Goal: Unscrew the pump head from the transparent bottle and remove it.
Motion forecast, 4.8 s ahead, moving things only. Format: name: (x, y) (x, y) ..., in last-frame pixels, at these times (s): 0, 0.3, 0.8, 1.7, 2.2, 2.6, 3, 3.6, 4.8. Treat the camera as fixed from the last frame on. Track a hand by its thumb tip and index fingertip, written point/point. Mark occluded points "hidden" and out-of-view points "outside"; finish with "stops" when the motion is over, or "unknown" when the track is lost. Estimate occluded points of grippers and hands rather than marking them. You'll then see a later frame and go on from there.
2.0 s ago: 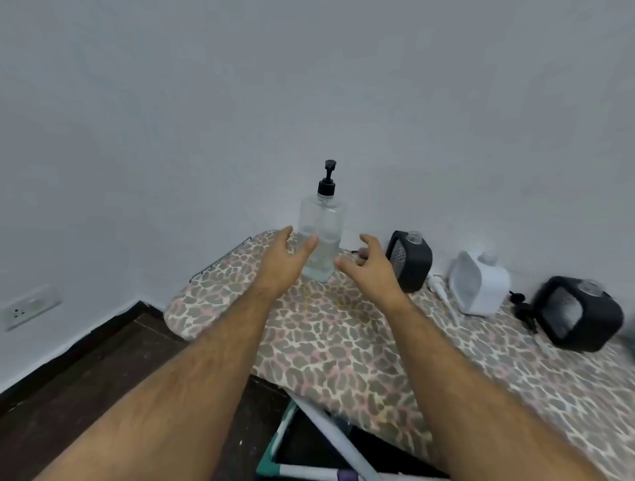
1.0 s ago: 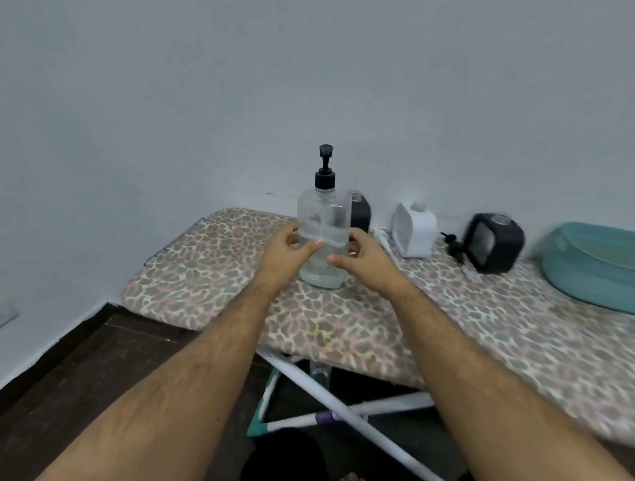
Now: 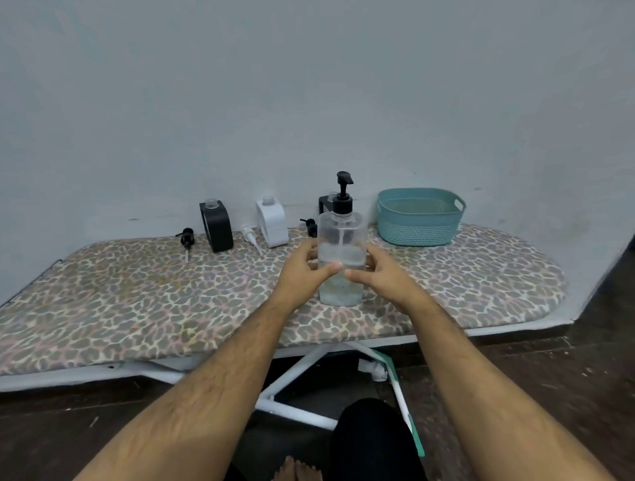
large transparent bottle: (341, 258) (339, 259) (327, 257) (315, 259) (308, 256) stops
black pump head with long white tube: (342, 203) (337, 203) (326, 198) (309, 201) (304, 201) (304, 198) (305, 201) (304, 199) (271, 107)
left hand: (343, 263)/(329, 243) (331, 212)/(326, 201) (324, 205)/(333, 195) (323, 203)/(312, 195) (302, 209)/(307, 193) (327, 200)/(313, 191) (298, 207)/(291, 188) (303, 208)/(297, 189) (288, 118)/(278, 99)
right hand: (342, 274)/(347, 248) (330, 248)/(342, 221) (311, 245)/(334, 220) (292, 242)/(325, 228) (289, 249)/(311, 216) stops

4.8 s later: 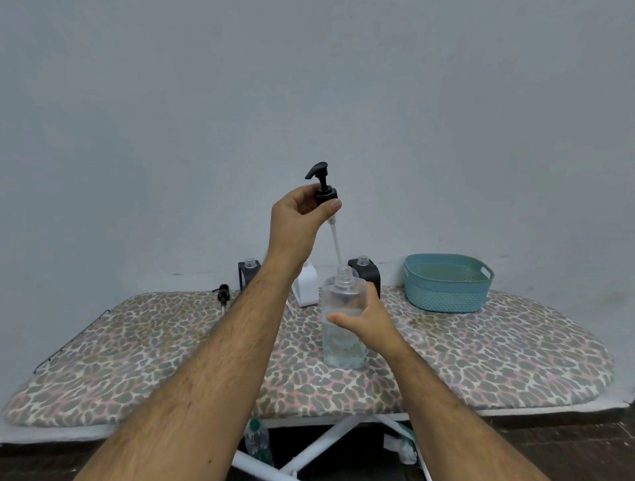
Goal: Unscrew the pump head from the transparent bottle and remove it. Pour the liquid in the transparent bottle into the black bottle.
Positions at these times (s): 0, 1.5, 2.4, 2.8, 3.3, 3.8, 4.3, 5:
large transparent bottle: (343, 321) (344, 320) (345, 318) (345, 318) (345, 318) (357, 316) (380, 316) (382, 314)
black pump head with long white tube: (326, 198) (219, 254) (182, 354) (184, 352) (178, 353) stops
left hand: (336, 204)/(329, 188) (225, 251)/(225, 255) (185, 342)/(166, 366) (182, 344)/(169, 363) (300, 322)/(293, 306) (350, 327)/(338, 296) (369, 322)/(350, 294) (259, 299)/(252, 289)
right hand: (329, 317)/(349, 282) (332, 324)/(354, 285) (328, 327)/(350, 294) (328, 328)/(351, 294) (335, 335)/(351, 295) (358, 335)/(364, 303) (373, 325)/(391, 291) (276, 310)/(286, 298)

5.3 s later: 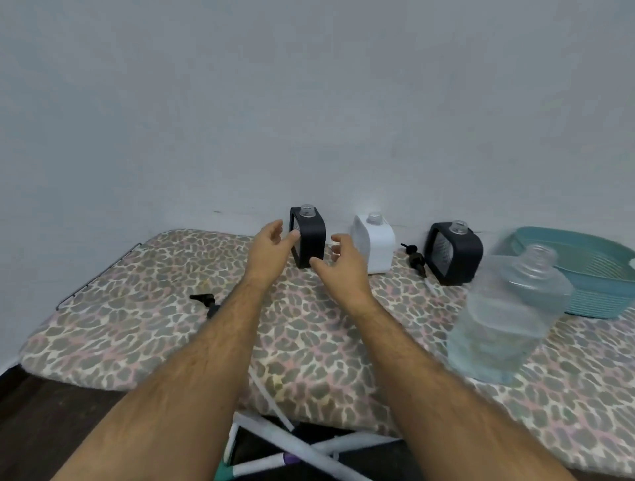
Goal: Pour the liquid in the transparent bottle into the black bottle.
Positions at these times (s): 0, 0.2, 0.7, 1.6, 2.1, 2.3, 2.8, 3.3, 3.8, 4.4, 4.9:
large transparent bottle: (508, 317) (508, 317) (508, 317) (508, 317) (508, 317) (504, 317) (492, 327) (488, 358) (491, 367) (495, 361) (499, 359)
black square bottle: (308, 237) (308, 236) (317, 247) (378, 330) (377, 325) stops
left hand: (297, 230)/(280, 219) (291, 212)/(280, 209) (308, 220)/(292, 216) (388, 328)/(348, 303) (391, 325)/(351, 304) (393, 335)/(356, 305) (384, 345)/(351, 306) (387, 345)/(359, 308) (385, 345)/(340, 296) (385, 345)/(356, 304) (385, 345)/(355, 303)
right hand: (311, 256)/(331, 234) (298, 242)/(327, 217) (312, 255)/(325, 232) (425, 337)/(417, 305) (524, 314)/(598, 305) (480, 340)/(521, 299) (466, 354)/(497, 312) (482, 381)/(497, 283) (487, 389)/(484, 287) (487, 379)/(478, 278) (488, 377)/(477, 275)

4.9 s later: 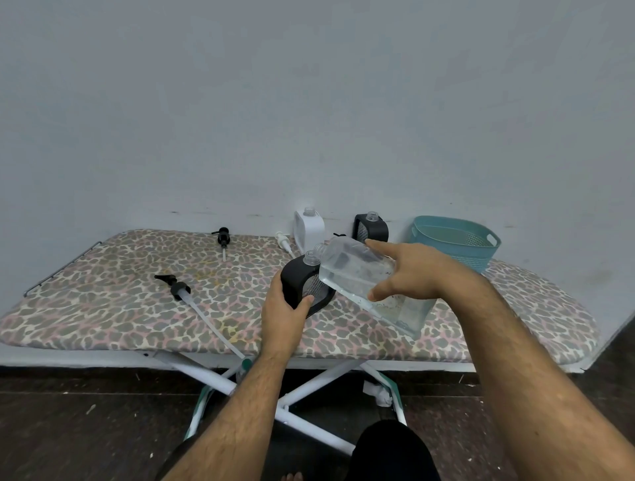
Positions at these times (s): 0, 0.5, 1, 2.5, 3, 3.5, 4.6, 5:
right hand: (367, 294)/(365, 237) (367, 293)/(363, 236) (367, 292)/(363, 233) (367, 290)/(361, 233) (367, 289)/(361, 232) (366, 288)/(360, 233) (368, 306)/(366, 245) (360, 309)/(374, 276)

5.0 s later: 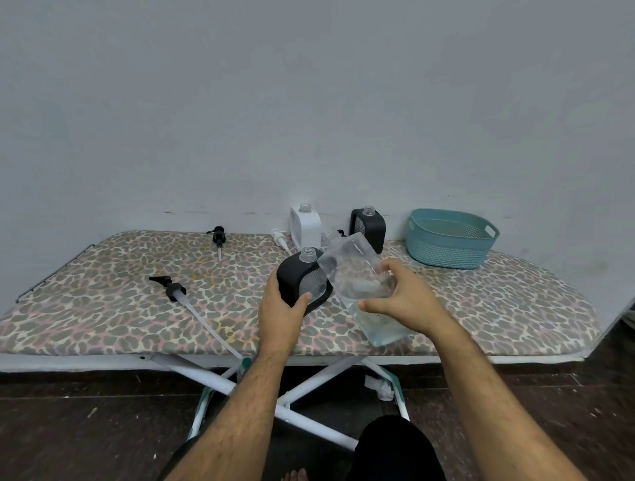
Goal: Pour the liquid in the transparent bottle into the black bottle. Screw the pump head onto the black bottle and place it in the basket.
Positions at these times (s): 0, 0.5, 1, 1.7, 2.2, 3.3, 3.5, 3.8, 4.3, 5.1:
large transparent bottle: (366, 288) (382, 271) (351, 245) (342, 245) stops
black square bottle: (304, 282) (306, 280) (291, 283) (292, 286) (291, 286) (279, 279) (279, 278) (279, 279) (279, 280) (281, 286)
small black pump head with short tube: (218, 237) (218, 237) (218, 237) (218, 237) (218, 237) (219, 230) (222, 229) (228, 228) (237, 204) (276, 219)
left hand: (309, 293)/(287, 266) (308, 292)/(286, 265) (292, 293)/(269, 266) (288, 296)/(269, 267) (278, 299)/(267, 258) (229, 230)/(218, 237) (234, 225)/(222, 241) (233, 231)/(228, 239) (243, 198)/(236, 198) (282, 221)/(275, 209)
right hand: (358, 305)/(372, 271) (363, 279)/(394, 264) (331, 252)/(360, 241) (328, 259)/(362, 239) (294, 283)/(319, 253) (279, 289)/(294, 261) (279, 289)/(294, 261) (279, 287)/(293, 260) (278, 288)/(294, 260) (283, 298)/(293, 266)

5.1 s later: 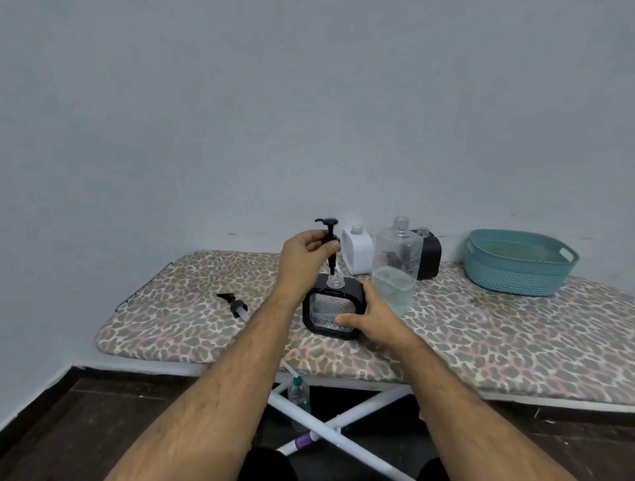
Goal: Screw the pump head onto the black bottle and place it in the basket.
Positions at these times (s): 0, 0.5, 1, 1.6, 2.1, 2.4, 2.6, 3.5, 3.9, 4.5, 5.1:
small black pump head with short tube: (331, 243) (335, 270) stops
left hand: (337, 245)/(330, 234) (340, 279)/(337, 266) (350, 278)/(337, 261) (356, 275)/(316, 236) (357, 277)/(334, 268) (350, 279)/(342, 276) (350, 281)/(339, 274) (357, 275)/(334, 273) (352, 273)/(338, 275) (354, 275)/(342, 274) (345, 281)/(346, 279)
right hand: (337, 319)/(346, 288) (330, 312)/(345, 276) (323, 312)/(337, 281) stops

